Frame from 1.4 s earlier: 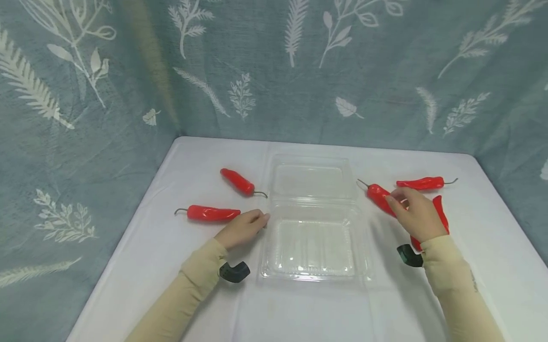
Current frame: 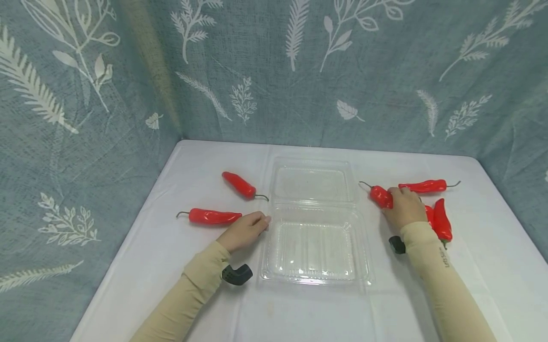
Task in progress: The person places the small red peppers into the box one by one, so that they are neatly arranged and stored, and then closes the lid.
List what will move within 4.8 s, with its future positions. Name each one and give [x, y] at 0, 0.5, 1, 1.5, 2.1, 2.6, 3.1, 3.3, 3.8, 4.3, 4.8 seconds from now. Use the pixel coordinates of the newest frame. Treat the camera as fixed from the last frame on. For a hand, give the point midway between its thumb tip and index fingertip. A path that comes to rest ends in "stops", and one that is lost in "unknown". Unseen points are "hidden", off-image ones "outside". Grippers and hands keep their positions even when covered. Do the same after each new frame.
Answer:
red pepper: [390, 203] [390, 202] [387, 191] [376, 186] [344, 197] [325, 211] [317, 223] stops
left hand: [258, 222] [258, 222] [259, 223] [259, 223] [258, 224] [258, 224] [259, 224] [259, 224] [260, 223] [260, 223] [259, 233]
right hand: [372, 201] [372, 202] [371, 190] [360, 186] [329, 198] [311, 212] [305, 219] [306, 221] stops

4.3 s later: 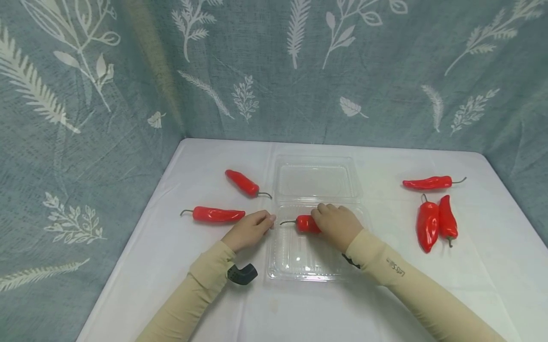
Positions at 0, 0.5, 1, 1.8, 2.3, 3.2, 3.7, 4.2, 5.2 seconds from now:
red pepper: [448, 218] [448, 218] [448, 218] [448, 218] [448, 218] [448, 218] [444, 216] [443, 213] [446, 198]
left hand: [262, 222] [262, 232] [262, 236] stops
right hand: [308, 222] [308, 222] [307, 221] [309, 223] [345, 201] [429, 206] [432, 219] [429, 220] [431, 207]

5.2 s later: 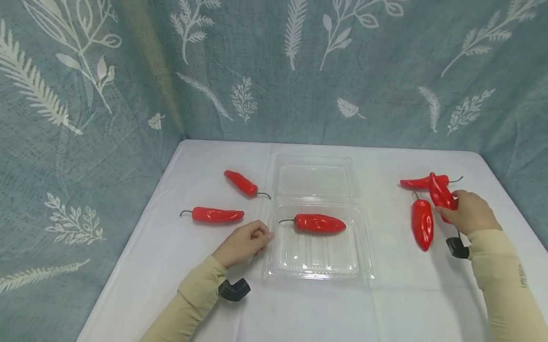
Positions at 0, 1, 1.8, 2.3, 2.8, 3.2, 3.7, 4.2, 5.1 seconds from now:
red pepper: [443, 197] [403, 179] [342, 197] [317, 225] [313, 236] [312, 239] stops
right hand: [428, 205] [389, 185] [335, 204] [312, 229] [309, 234] [309, 238] stops

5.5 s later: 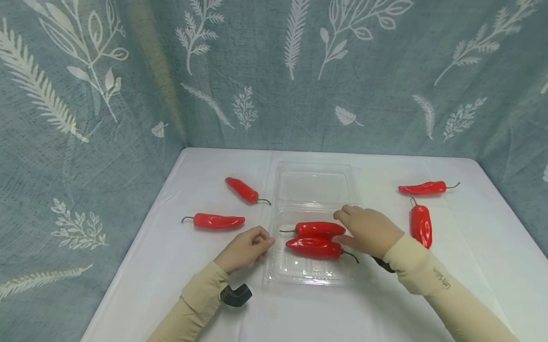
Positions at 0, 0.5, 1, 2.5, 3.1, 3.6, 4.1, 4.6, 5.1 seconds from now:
red pepper: [424, 189] [424, 189] [422, 190] [417, 180] [381, 180] [353, 203] [335, 234] [318, 262] [314, 269]
right hand: [323, 230] [366, 197] [403, 190] [404, 183] [368, 184] [346, 207] [328, 239] [315, 261] [313, 264]

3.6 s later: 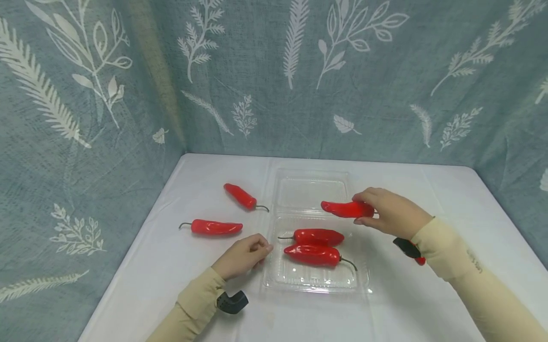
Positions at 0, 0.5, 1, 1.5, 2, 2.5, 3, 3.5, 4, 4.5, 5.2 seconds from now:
red pepper: [349, 209] [331, 240] [315, 268] [311, 275] stops
right hand: [343, 213] [325, 245] [312, 267] [310, 270] [313, 274] [313, 274] [332, 260] [399, 219] [405, 226] [402, 229] [402, 232]

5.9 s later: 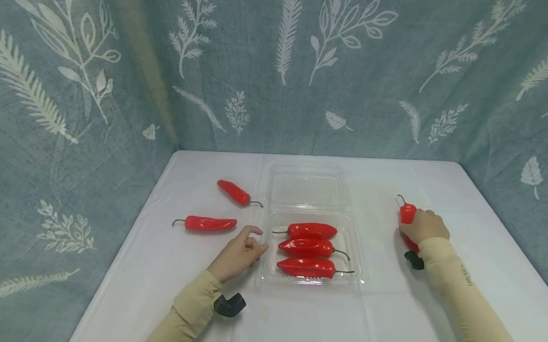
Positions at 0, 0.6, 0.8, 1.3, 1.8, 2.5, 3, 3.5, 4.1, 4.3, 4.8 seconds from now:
red pepper: [409, 226] [404, 219] [399, 215] [384, 210] [368, 206] [336, 204] [317, 216] [312, 222] stops
right hand: [393, 222] [387, 213] [382, 210] [367, 202] [351, 198] [319, 202] [301, 216] [295, 224] [295, 223] [295, 223] [328, 195]

